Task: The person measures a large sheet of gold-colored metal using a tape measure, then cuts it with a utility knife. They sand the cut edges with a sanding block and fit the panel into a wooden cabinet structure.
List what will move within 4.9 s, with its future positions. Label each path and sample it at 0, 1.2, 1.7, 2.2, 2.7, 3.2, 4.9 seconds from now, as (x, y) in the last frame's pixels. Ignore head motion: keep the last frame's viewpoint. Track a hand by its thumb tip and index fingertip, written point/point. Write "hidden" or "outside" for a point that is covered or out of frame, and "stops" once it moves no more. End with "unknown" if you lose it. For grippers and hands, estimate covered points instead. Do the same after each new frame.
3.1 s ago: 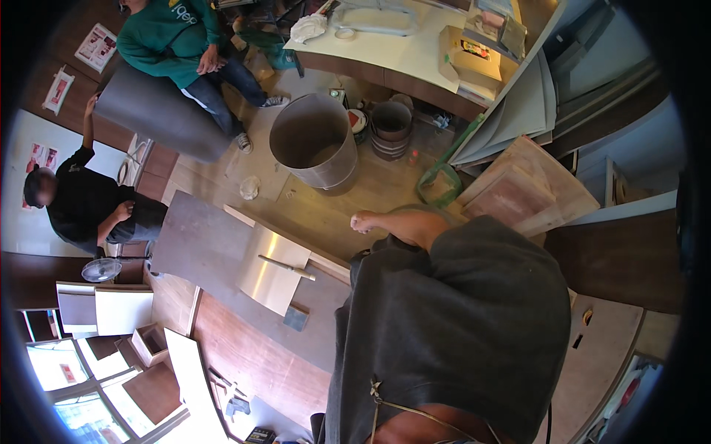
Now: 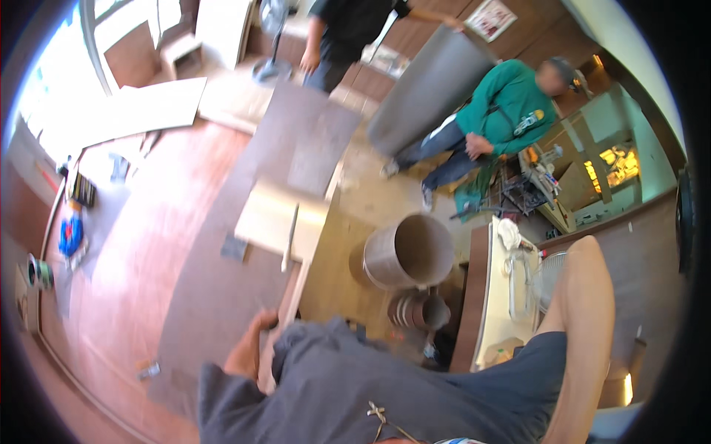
gold metal sheet: (280, 222) (280, 222) (280, 222) (280, 222) (280, 222) (280, 222) (294, 214)
metal file with white handle: (290, 238) (290, 238) (290, 238) (290, 238) (290, 238) (289, 233) (341, 237)
yellow and black tape measure: (272, 323) (264, 321) (287, 326) (260, 340) (224, 312) (208, 307) (208, 307)
left hand: (275, 317)/(275, 315) (269, 315)/(269, 316) (280, 317)/(279, 308) (265, 333)/(248, 327) (230, 315)/(215, 303) (231, 273)/(221, 261) (304, 231)/(318, 211)
right hand: outside (362, 357)/(362, 359) (353, 296)/(350, 294) (351, 324)/(348, 324) (302, 284)/(301, 284) (277, 259)/(292, 258) (322, 262)/(326, 260)

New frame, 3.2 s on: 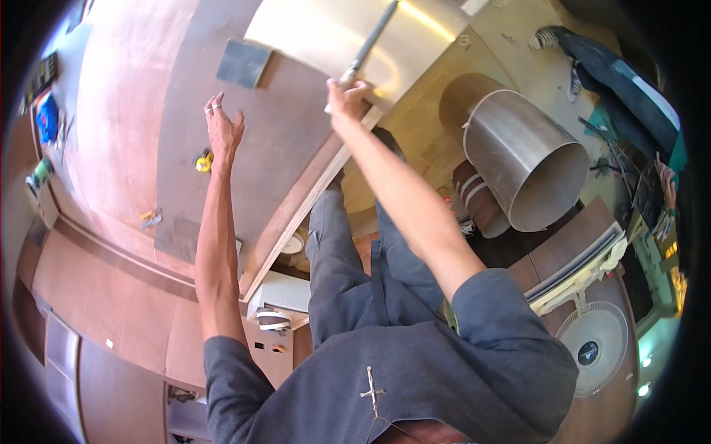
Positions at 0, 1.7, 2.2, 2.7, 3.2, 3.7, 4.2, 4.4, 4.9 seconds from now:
gold metal sheet: (350, 36) (399, 29) (379, 29) (396, 27) (399, 38) (407, 24) (413, 14) (409, 16) (408, 25)
metal file with white handle: (362, 55) (475, 114) (450, 120) (418, 119) (445, 118) (422, 112) (446, 99) (447, 100) (480, 126)
left hand: (237, 110)/(221, 92) (397, 49)/(437, 25) (394, 59)/(437, 28) (397, 56)/(435, 31) (394, 51)/(437, 32) (394, 59)/(435, 34) (401, 62)/(446, 32) stops
right hand: (330, 83)/(358, 83) (408, 113)/(415, 109) (398, 120)/(403, 119) (372, 105)/(378, 114) (376, 106)/(386, 114) (371, 109)/(382, 116) (376, 113)/(384, 119) (377, 113)/(384, 119) (426, 126)/(431, 130)

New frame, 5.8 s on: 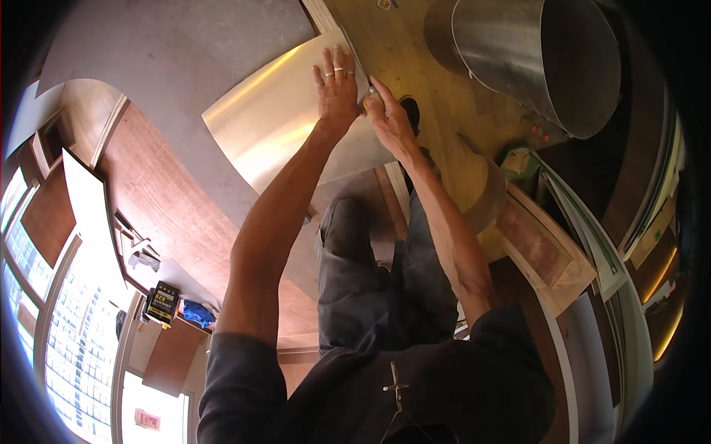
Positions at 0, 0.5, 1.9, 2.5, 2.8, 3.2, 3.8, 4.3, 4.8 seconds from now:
gold metal sheet: (294, 111) (302, 124) (292, 119) stops
metal file with white handle: (362, 69) (422, 117) (362, 48) (355, 43) (350, 48) (352, 39) (353, 46) (355, 47) (358, 51)
left hand: (360, 106)/(349, 53) (366, 111)/(347, 49) (367, 122)/(355, 64) stops
right hand: (370, 99)/(373, 79) (409, 140)/(417, 132) (369, 68)/(370, 54) (355, 65)/(357, 47) (354, 63)/(354, 42) (353, 61)/(355, 54) (355, 56)/(359, 46) (360, 56)/(361, 45) (359, 61)/(358, 37)

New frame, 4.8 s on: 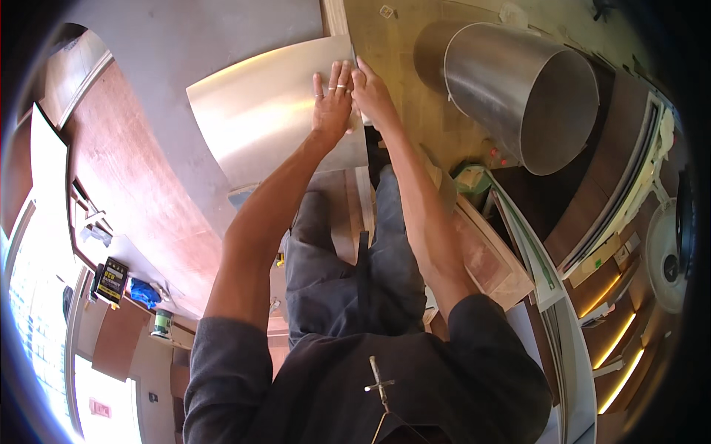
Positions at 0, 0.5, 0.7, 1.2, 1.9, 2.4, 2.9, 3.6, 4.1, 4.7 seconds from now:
metal file with white handle: (357, 60) (360, 59) (355, 71) (355, 67) (355, 80) (361, 80) (356, 81) (362, 91) (357, 92) (359, 104)
right hand: (355, 70)/(360, 47) (357, 72)/(360, 57) (357, 80)/(360, 66) (360, 83)/(362, 68) (361, 98)/(361, 87) (362, 97)/(361, 88) (358, 92)/(359, 80) (363, 109)/(363, 99) (361, 112)/(360, 103) (364, 125)/(363, 113)

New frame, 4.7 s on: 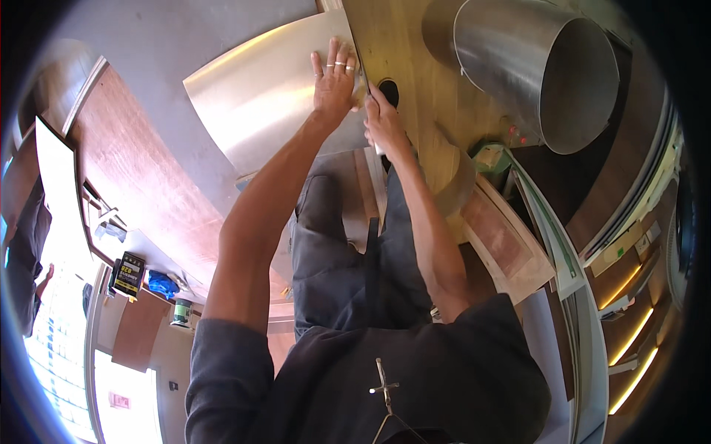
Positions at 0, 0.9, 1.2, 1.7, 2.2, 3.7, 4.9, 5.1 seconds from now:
metal file with white handle: (364, 80) (366, 83) (366, 88) (367, 95) (389, 89) (372, 112) stops
left hand: (353, 101)/(351, 50) (352, 99)/(349, 52) (354, 99)/(350, 51) (353, 99)/(349, 50) (354, 96)/(350, 50) (357, 120)/(354, 78) stops
right hand: (371, 101)/(369, 89) (370, 107)/(368, 97) (372, 112)/(371, 98) (374, 123)/(372, 111) (369, 116)/(389, 100) (374, 133)/(374, 115) (378, 141)/(380, 123) (376, 139)/(377, 124)

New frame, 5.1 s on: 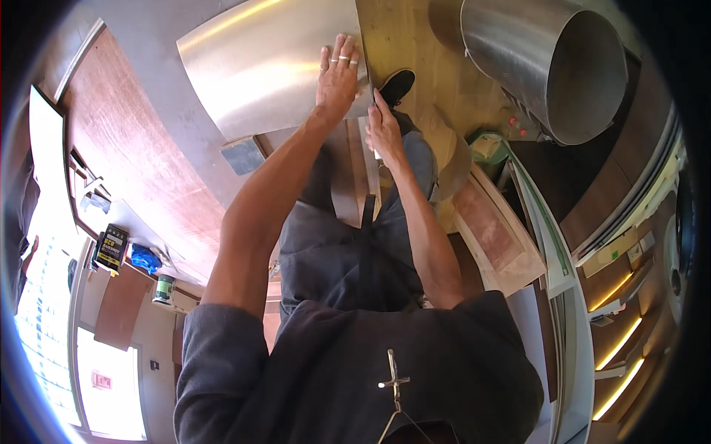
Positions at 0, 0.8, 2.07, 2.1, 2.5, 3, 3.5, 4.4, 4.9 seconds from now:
metal file with white handle: (371, 85) (370, 94) (371, 96) (373, 94) (371, 100) (373, 98) (372, 110) stops
left hand: (354, 85)/(355, 46) (354, 89)/(354, 47) (360, 99)/(358, 60) stops
right hand: (372, 108)/(374, 93) (372, 119)/(374, 103) (375, 122)/(375, 107) (375, 121)/(376, 105) (375, 124)/(377, 108) (374, 122)/(377, 106) (375, 132)/(376, 117) (373, 136)/(377, 120) (376, 129)/(379, 113)

